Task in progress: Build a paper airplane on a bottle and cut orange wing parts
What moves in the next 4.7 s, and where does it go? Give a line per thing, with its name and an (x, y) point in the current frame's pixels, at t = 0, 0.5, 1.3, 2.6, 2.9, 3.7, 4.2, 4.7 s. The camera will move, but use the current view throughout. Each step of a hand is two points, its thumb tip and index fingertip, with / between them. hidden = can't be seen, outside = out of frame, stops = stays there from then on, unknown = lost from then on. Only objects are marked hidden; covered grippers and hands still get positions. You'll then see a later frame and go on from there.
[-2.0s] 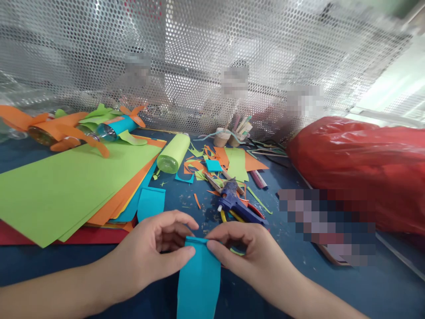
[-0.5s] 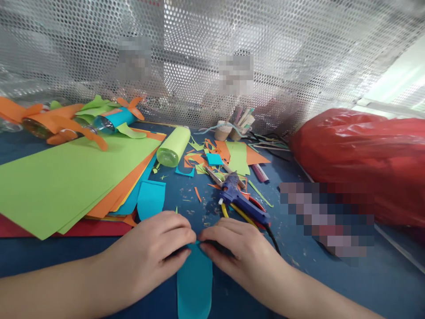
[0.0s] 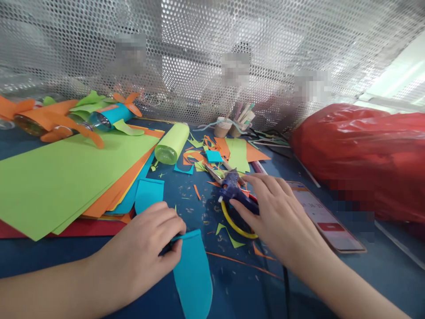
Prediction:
blue paper wing: (193, 273) (199, 240) (199, 245) (198, 247) (198, 245) (198, 241) (198, 246) (198, 242)
dark blue hot glue gun: (234, 193) (234, 181) (235, 227) (231, 228) (232, 224) (236, 219) (229, 233) (236, 220)
left hand: (175, 229)/(183, 238) (177, 222)/(186, 218) (170, 226)/(179, 231) stops
right hand: (231, 198)/(236, 186) (238, 195)/(234, 186) (221, 245)/(225, 261) (214, 240)/(230, 264) (214, 232)/(234, 261) (222, 231)/(246, 264) (208, 244)/(215, 263) (221, 233)/(244, 265)

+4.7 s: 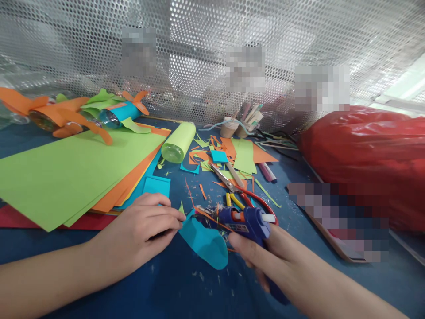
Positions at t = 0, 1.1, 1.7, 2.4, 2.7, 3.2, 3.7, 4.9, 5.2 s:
blue paper wing: (205, 242) (204, 239) (206, 242) (201, 275) (189, 278) (191, 295) (190, 292) (190, 287) (192, 283)
dark blue hot glue gun: (244, 222) (237, 193) (232, 199) stops
left hand: (178, 224)/(183, 232) (175, 229)/(185, 234) (181, 247)/(187, 243) (178, 237)/(185, 243) (174, 238)/(186, 238) (175, 252)/(189, 262) (178, 248)/(189, 254) (180, 247)/(181, 261) (183, 244)/(185, 248)
right hand: (228, 234)/(252, 269) (236, 201)/(238, 195) (221, 220)/(205, 205) (200, 234)/(198, 235) (202, 239)/(201, 243) (201, 256)/(198, 262) (201, 250)/(194, 254) (204, 250)/(198, 256) (206, 243)/(199, 247)

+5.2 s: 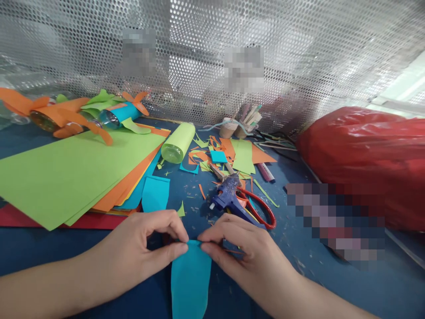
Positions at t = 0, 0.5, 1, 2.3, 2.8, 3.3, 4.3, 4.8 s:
blue paper wing: (191, 280) (193, 268) (196, 266) (230, 228) (259, 222) (250, 207) (231, 214) (201, 276)
blue paper wing: (155, 194) (155, 194) (155, 194) (185, 201) (198, 190) (182, 209) (184, 212) (184, 212)
plastic bottle wrapped in green paper: (179, 143) (179, 143) (179, 143) (179, 143) (179, 143) (179, 143) (181, 144) (173, 175)
left hand: (182, 242)/(184, 247) (181, 234)/(183, 237) (179, 227)/(184, 218) (178, 175)/(174, 181) (181, 189)/(190, 168) (172, 195)/(192, 182) (169, 128)/(169, 119) (145, 173)/(163, 151)
right hand: (204, 242)/(198, 245) (210, 236)/(200, 235) (217, 231)/(208, 233) (229, 212)/(243, 215) (260, 189)/(254, 204) (242, 184)/(239, 181) (245, 195)/(251, 192) (210, 260)/(200, 254)

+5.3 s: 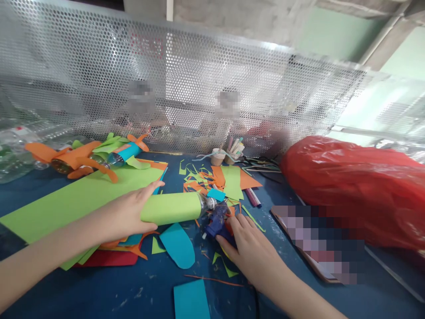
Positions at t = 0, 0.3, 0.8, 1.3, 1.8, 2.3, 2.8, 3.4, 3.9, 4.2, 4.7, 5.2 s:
dark blue hot glue gun: (218, 223) (233, 209) (243, 223) (238, 225) (235, 227) (229, 233) (231, 234) (229, 236) (231, 234) (236, 227) (227, 239) (237, 226)
plastic bottle wrapped in green paper: (173, 208) (166, 194) (168, 198) (175, 201) (176, 199) stops
left hand: (157, 222)/(161, 182) (155, 189)/(155, 181) (159, 195)/(159, 191) (167, 207)/(165, 187) (168, 208)/(166, 187) (168, 207)/(166, 187) (168, 206)/(166, 188) (168, 207)/(165, 188) (169, 205)/(166, 189) stops
right hand: (219, 234)/(225, 225) (234, 217)/(226, 212) (229, 229)/(225, 242) (222, 230)/(223, 249) (220, 231)/(217, 238) (214, 240)/(211, 234) (217, 240)/(212, 235) (214, 242)/(212, 232) (217, 239)/(212, 234) (222, 231)/(217, 231) (213, 245)/(210, 238) (223, 230)/(222, 240)

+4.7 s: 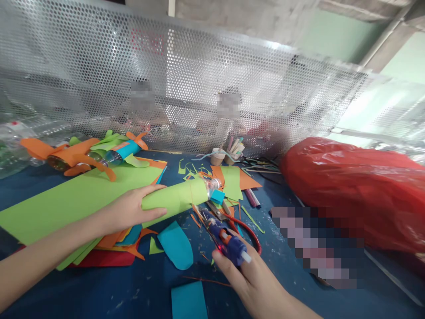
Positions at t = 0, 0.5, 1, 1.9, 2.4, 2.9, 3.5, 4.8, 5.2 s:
blue paper wing: (189, 303) (189, 303) (189, 303) (189, 303) (189, 303) (189, 303) outside (200, 249) (200, 249)
dark blue hot glue gun: (227, 240) (237, 228) (229, 240) (241, 222) (243, 222) (232, 223) (233, 227) stops
plastic bottle wrapped in green paper: (177, 199) (175, 197) (177, 200) (174, 196) (172, 196) (167, 193) (171, 201) (176, 219) (175, 219)
left hand: (168, 207)/(166, 188) (168, 204)/(166, 187) (169, 206)/(167, 189) (167, 201)/(164, 187) (162, 199)/(162, 184) (157, 198)/(157, 182) (160, 208)/(160, 188) (163, 227)/(169, 201) (162, 227)/(170, 201)
right hand: (213, 247)/(209, 239) (223, 231)/(222, 241) (214, 246)/(210, 240) (224, 226)/(221, 238) (227, 224)/(226, 238) (234, 236)/(241, 226) (197, 279)/(194, 285) (209, 227)/(205, 229) (208, 224)/(207, 230)

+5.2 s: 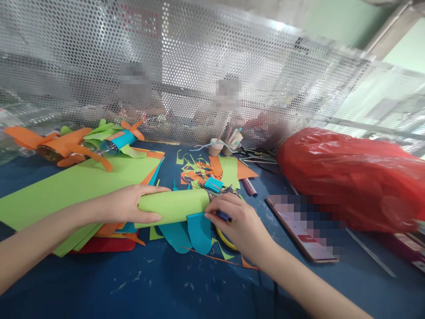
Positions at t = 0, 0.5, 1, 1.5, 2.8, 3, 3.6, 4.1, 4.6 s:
blue paper wing: (199, 233) (199, 232) (202, 224) (212, 171) (177, 193) (169, 199) (164, 210) (160, 223) (159, 219)
plastic bottle wrapped in green paper: (175, 206) (175, 206) (176, 200) (179, 182) (185, 240) (181, 253) (184, 269) (181, 280) (178, 278)
left hand: (162, 215)/(168, 190) (163, 213)/(169, 189) (165, 208)/(169, 184) (178, 195)/(165, 172) unknown
right hand: (207, 211)/(206, 216) (211, 210)/(213, 204) (216, 199)/(219, 186) (194, 232)/(196, 197) (215, 245)/(192, 217) (212, 245)/(194, 230) (213, 250)/(196, 237) (208, 276)/(192, 244) (205, 241)/(197, 244)

